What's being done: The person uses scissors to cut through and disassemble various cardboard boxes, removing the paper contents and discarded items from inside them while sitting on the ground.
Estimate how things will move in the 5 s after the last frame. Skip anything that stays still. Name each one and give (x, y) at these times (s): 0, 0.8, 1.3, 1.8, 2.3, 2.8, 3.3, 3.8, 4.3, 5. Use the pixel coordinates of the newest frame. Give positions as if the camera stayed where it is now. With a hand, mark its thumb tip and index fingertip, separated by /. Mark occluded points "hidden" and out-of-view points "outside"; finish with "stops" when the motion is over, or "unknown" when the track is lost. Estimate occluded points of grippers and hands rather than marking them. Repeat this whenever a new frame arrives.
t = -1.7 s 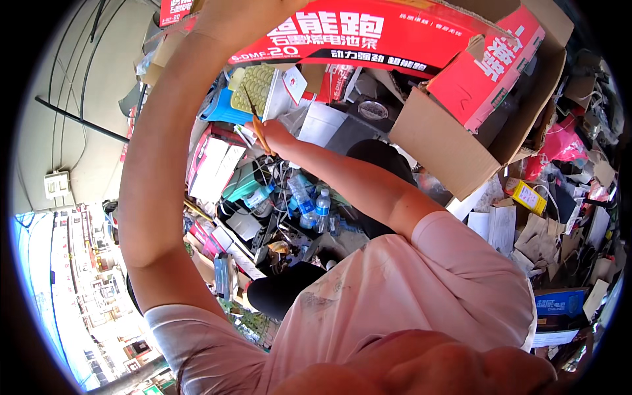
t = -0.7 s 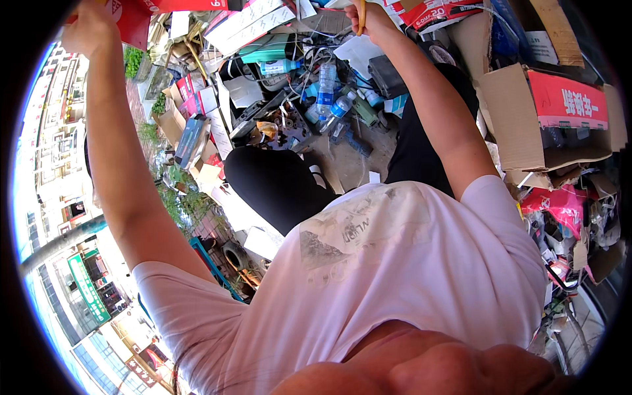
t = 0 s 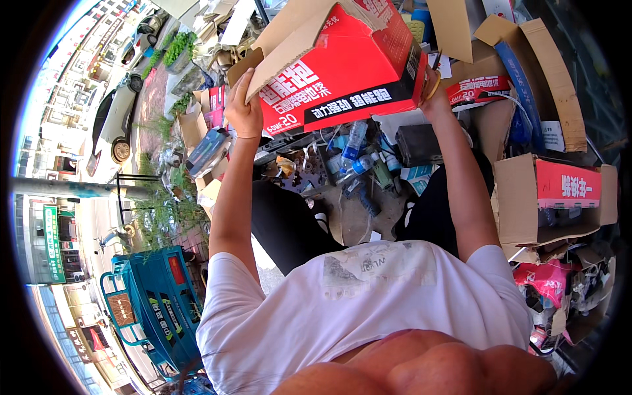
orange-handled scissors: (433, 77) (429, 75) (475, 70) (418, 70) (433, 86) (426, 95) (417, 129) (412, 124) (417, 103) (420, 97)
red cardboard battery box: (336, 67) (325, 56) (380, 43) (362, 57) (356, 72) (336, 80) (339, 75) (346, 76) (348, 72) (340, 83)
left hand: (254, 85)/(250, 71) (270, 87)/(270, 86) (315, 91)/(313, 73) (346, 137)/(347, 116) (346, 97)/(343, 94) (322, 97)/(326, 95) (313, 96)/(318, 100) (323, 97)/(329, 104) (328, 98)/(338, 106) (310, 107)/(314, 107)
right hand: (428, 63)/(416, 72) (418, 78)/(410, 77) (469, 66)/(458, 61) (406, 84)/(422, 77) (414, 82)/(423, 85) (414, 85)/(410, 88) (415, 127)/(399, 138) (410, 113)/(399, 137) (410, 94)/(412, 117) (406, 93)/(409, 105)

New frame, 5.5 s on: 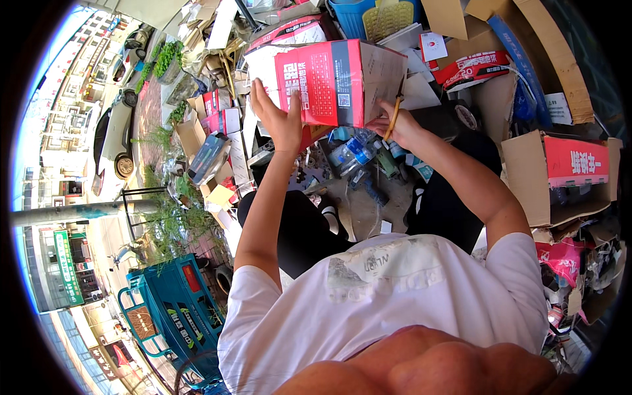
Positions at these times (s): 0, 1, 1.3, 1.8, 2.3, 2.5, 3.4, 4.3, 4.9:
orange-handled scissors: (396, 109) (384, 109) (387, 114) (383, 113) (448, 73) (413, 95) (405, 176) (402, 165) (405, 138)
red cardboard battery box: (331, 84) (344, 96) (344, 102) (333, 106) (343, 90) (350, 79) (369, 90) (368, 100) (370, 97)
left hand: (296, 94)/(258, 80) (357, 77)/(355, 47) (358, 81)/(363, 65) (359, 68)/(356, 61) (269, 41)/(259, 41) (311, 102)/(300, 79) (354, 117)/(347, 92) (369, 127)/(371, 101) (374, 133)/(378, 109)
right hand: (377, 98)/(372, 111) (372, 110)/(367, 112) (374, 115)/(370, 118) (377, 112)/(376, 115) (434, 72)/(428, 65) (398, 95)/(393, 94) (395, 177)/(394, 186) (395, 160)/(394, 178) (401, 124)/(398, 154)

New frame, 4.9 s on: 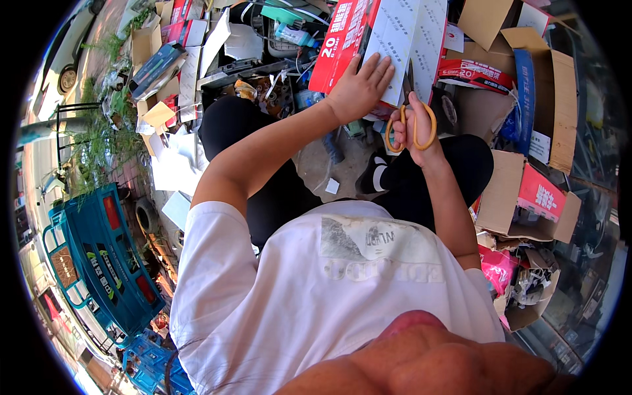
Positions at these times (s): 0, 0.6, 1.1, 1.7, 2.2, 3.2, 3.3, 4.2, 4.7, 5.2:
orange-handled scissors: (411, 107) (414, 94) (427, 71) (426, 56) (420, 68) (422, 41) (428, 36) (424, 22) (426, 24) (428, 28)
red cardboard battery box: (388, 51) (387, 46) (386, 51) (390, 46) (398, 58) (394, 61) (395, 62) (386, 60) (378, 67) (373, 79)
left hand: (375, 88)/(392, 66) (373, 82)/(387, 61) (375, 88)/(390, 67) (371, 87)/(386, 68) (360, 84)/(374, 66) (353, 93)/(363, 69) (352, 96)/(364, 70) (329, 96)/(341, 64) (344, 95)/(351, 67) (352, 90)/(354, 66)
right hand: (414, 92)/(395, 118) (419, 75)/(400, 104) (433, 52)/(412, 76) (431, 37)/(412, 61) (427, 51)/(405, 79) (428, 25)/(412, 48) (433, 20)/(417, 42) (410, 34)/(428, 36) (408, 33)/(444, 33) (410, 34)/(442, 35)

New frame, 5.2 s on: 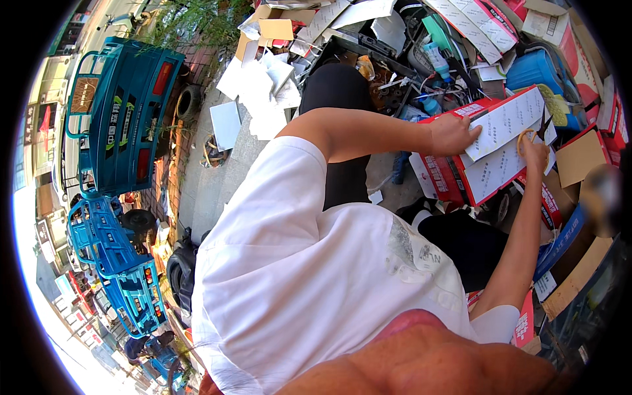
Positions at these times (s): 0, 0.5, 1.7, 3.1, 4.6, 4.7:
orange-handled scissors: (537, 138) (536, 135) (600, 192) (558, 142) (531, 196) (532, 197)
red cardboard battery box: (484, 148) (489, 147) (548, 122) (522, 101) (521, 118) (520, 116)
left hand: (463, 143)/(478, 128) (459, 144)/(477, 127) (452, 154)/(458, 145) (498, 78)/(497, 54) (504, 89)/(491, 75) (503, 90)/(485, 72)
right hand: (523, 132)/(542, 151) (525, 136)/(537, 153) (592, 179)/(596, 188) (551, 143)/(555, 141) (535, 185)/(517, 194) (540, 189)/(520, 196)

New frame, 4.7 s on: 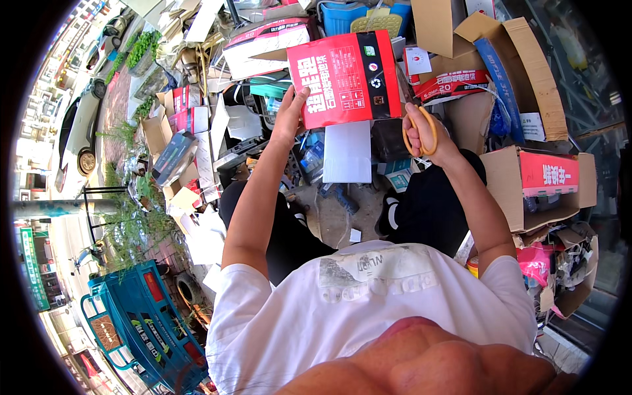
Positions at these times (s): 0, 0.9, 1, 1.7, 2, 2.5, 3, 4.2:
orange-handled scissors: (415, 114) (407, 78) (406, 77) (441, 56) (441, 68) (429, 68) (439, 58) (453, 54)
red cardboard battery box: (346, 79) (340, 88) (336, 87) (345, 80) (353, 100) (336, 100) (319, 67) (257, 79)
left hand: (307, 89)/(296, 88) (297, 98)/(279, 101) (294, 97)/(273, 102) (323, 87)/(285, 47) (344, 116)/(312, 74) (356, 156)/(334, 104) (299, 93)/(303, 71) (115, 105)/(116, 91)
right hand: (411, 101)/(408, 126) (392, 81)/(386, 86) (395, 78)/(390, 81) (417, 62)/(421, 52) (417, 69)/(420, 61) (406, 71)/(410, 65) (421, 51)/(422, 47) (429, 54)/(433, 46)

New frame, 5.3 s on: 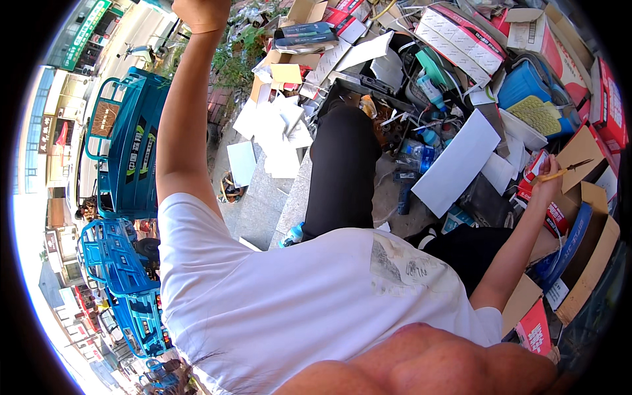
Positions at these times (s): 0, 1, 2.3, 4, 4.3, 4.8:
orange-handled scissors: (559, 174) (553, 165) (545, 192) (551, 179) (543, 191) (534, 307)
red cardboard battery box: (161, 5) hidden (322, 22) stops
left hand: outside (229, 31)/(226, 23) (427, 185)/(424, 182) (321, 79)/(309, 63) (423, 79)/(420, 58) (432, 88)/(431, 75)
right hand: (553, 157)/(553, 159) (548, 145)/(546, 151) (558, 184)/(555, 184) (552, 166)/(550, 169) (543, 175)/(541, 181) (538, 298)/(541, 306)

